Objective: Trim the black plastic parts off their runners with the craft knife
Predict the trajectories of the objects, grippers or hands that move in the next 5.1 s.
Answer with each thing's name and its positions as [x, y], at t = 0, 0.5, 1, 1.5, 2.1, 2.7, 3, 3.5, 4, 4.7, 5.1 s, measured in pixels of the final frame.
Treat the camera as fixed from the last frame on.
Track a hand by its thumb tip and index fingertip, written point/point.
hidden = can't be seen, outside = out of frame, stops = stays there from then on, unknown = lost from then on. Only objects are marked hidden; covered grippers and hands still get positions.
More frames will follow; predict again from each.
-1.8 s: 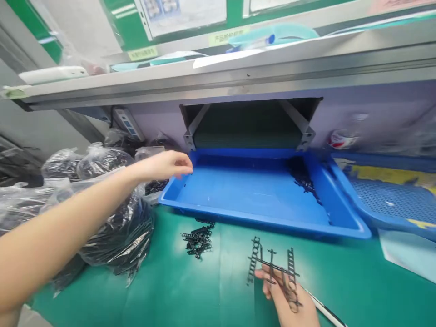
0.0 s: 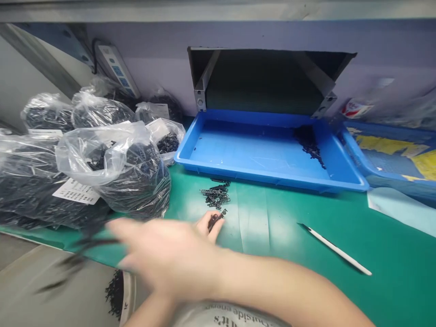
white craft knife: [337, 250] [313, 252] [287, 255] [258, 258] [247, 256] [246, 254] [244, 252] [254, 244] [259, 244] [250, 254] [247, 254]
bunch of black plastic strips: hidden [217, 222] [221, 237] [236, 242] [239, 244] [238, 244] [237, 243] [219, 227] [227, 238] [231, 243] [231, 244]
black plastic ladder strip: hidden hidden [219, 221] [219, 221] [219, 221] [219, 221] [219, 221] [225, 224] [237, 255] [240, 241] [239, 241]
right hand: [144, 259]/[129, 243] [304, 226]/[304, 214] unknown

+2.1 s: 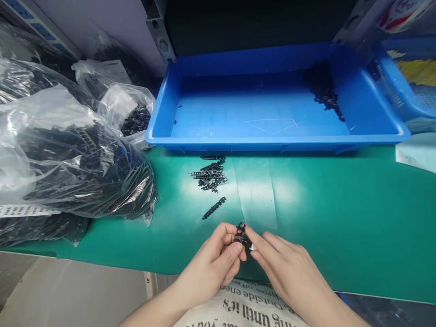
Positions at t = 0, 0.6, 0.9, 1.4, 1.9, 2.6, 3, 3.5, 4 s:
white craft knife: [252, 246] [250, 243] [247, 241] [259, 229] [266, 230] [255, 243] [252, 243] [250, 237] [258, 232]
bunch of black plastic strips: [240, 236] [240, 233] [238, 231] [216, 213] [226, 228] [232, 233] [231, 234] [224, 226] [204, 192]
black plastic ladder strip: [214, 208] [214, 208] [214, 208] [223, 209] [239, 251] [242, 232] [240, 231] hidden hidden
left hand: [241, 238]/[243, 246] [243, 235]/[240, 240] [240, 233]/[235, 241] [222, 213]/[220, 214] [242, 230]/[240, 232] [245, 236]/[239, 236] [242, 235]/[237, 239] [230, 221]/[227, 227] [213, 193]/[213, 190]
right hand: [255, 251]/[242, 226] [253, 247]/[242, 226] [252, 244]/[241, 224] [252, 227]/[245, 211] [252, 227]/[245, 229] [258, 246]/[240, 226] [256, 245]/[238, 226] [255, 241]/[239, 224] [259, 235]/[244, 221]

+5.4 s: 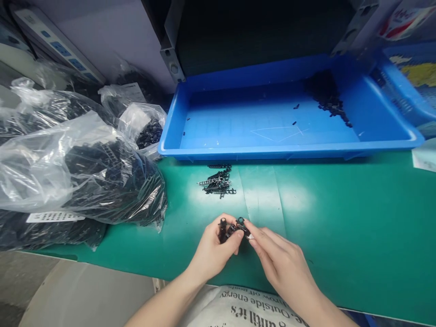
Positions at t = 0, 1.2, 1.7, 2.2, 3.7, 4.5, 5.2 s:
white craft knife: [251, 237] [279, 240] [259, 242] [258, 242] [264, 239] [259, 241] [254, 239]
bunch of black plastic strips: [230, 230] [241, 233] [235, 231] [234, 231] [234, 228] [233, 228] [230, 229]
left hand: [240, 227]/[237, 230] [257, 240]/[254, 245] [251, 233]/[244, 231] [250, 232]/[242, 232] [251, 231]/[248, 232] [252, 232]/[248, 232] [251, 230]/[242, 231]
right hand: [256, 240]/[242, 221] [260, 230]/[250, 228] [262, 247]/[245, 226] [262, 245]/[245, 226] [265, 242]/[249, 222] [262, 244]/[246, 223] [259, 241]/[246, 223]

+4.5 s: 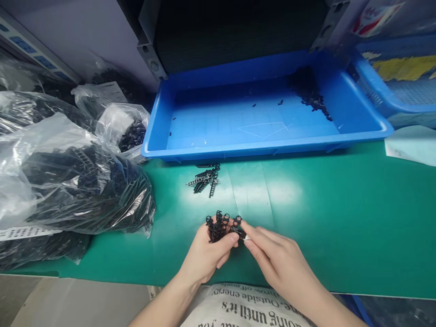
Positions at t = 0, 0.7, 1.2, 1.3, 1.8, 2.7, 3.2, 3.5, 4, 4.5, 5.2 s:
white craft knife: [247, 238] [242, 236] [262, 237] [264, 237] [267, 235] [262, 234] [251, 242] [249, 242] [256, 235] [263, 241] [258, 230]
bunch of black plastic strips: [221, 227] [219, 228] [206, 180] [204, 179] [201, 201] [222, 230] [225, 229] [224, 229] [208, 213] [184, 174] [221, 236]
left hand: [239, 230]/[236, 230] [239, 227]/[231, 229] [198, 188]/[206, 177] [196, 185]/[203, 171] [210, 202]/[203, 205] [245, 237]/[238, 232] [246, 233]/[239, 237] [244, 232]/[238, 236] [223, 210]/[217, 214] [194, 180]/[187, 182] [240, 240]/[235, 233]
right hand: [250, 240]/[235, 221] [247, 238]/[235, 221] [253, 233]/[245, 219] [253, 233]/[246, 222] [250, 230]/[242, 219] [259, 235]/[244, 224] [253, 245]/[238, 228] [252, 243]/[237, 228] [256, 239]/[243, 223] [251, 238]/[242, 227] [250, 233]/[239, 222]

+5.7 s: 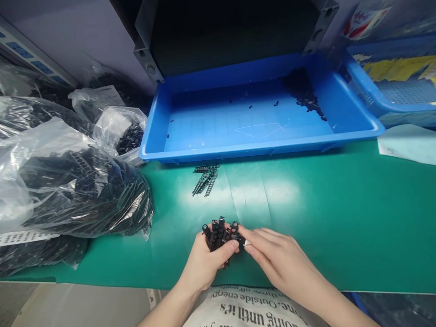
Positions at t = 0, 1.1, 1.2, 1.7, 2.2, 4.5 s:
white craft knife: [247, 243] [263, 242] [265, 242] [266, 236] [253, 243] [276, 241]
bunch of black plastic strips: [219, 235] [191, 181] [193, 182] [218, 237] [220, 232] hidden
left hand: [237, 238]/[233, 232] [198, 184]/[193, 186] [198, 182]/[194, 185] [235, 246]/[236, 248] [241, 240]/[242, 245] [93, 158]/[108, 155]
right hand: [248, 245]/[232, 228] [251, 238]/[241, 226] [250, 238]/[241, 228] [240, 230]/[240, 237] [253, 244]/[237, 224] [263, 239]/[255, 233]

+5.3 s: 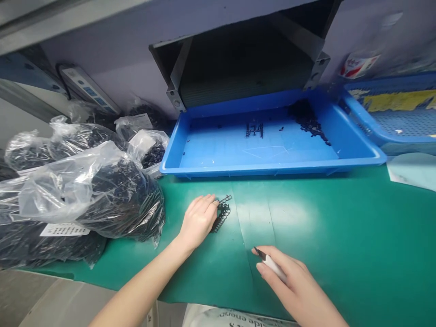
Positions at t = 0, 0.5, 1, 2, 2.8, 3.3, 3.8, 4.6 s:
white craft knife: [273, 265] [276, 258] [261, 263] [257, 259] [263, 252] [258, 254] [253, 255] [266, 256]
black plastic ladder strip: hidden [255, 269] [250, 252] [247, 249] [226, 249] [229, 243] [229, 246] [222, 225]
black plastic ladder strip: hidden [222, 221] [222, 221] [222, 221] [242, 243] [244, 244] [244, 244] hidden
left hand: [215, 210]/[219, 206] [259, 271]/[260, 266] [252, 255]/[251, 251] [251, 251]/[248, 253] [235, 247]/[231, 249] [245, 250]/[242, 245] [245, 251]/[243, 245] [225, 226]/[220, 224]
right hand: [260, 261]/[251, 257] [257, 249]/[255, 260] [262, 268]/[247, 244] [260, 260]/[247, 239] [247, 247]/[241, 241] [257, 256]/[245, 238] [255, 258]/[243, 239] [255, 251]/[248, 236]

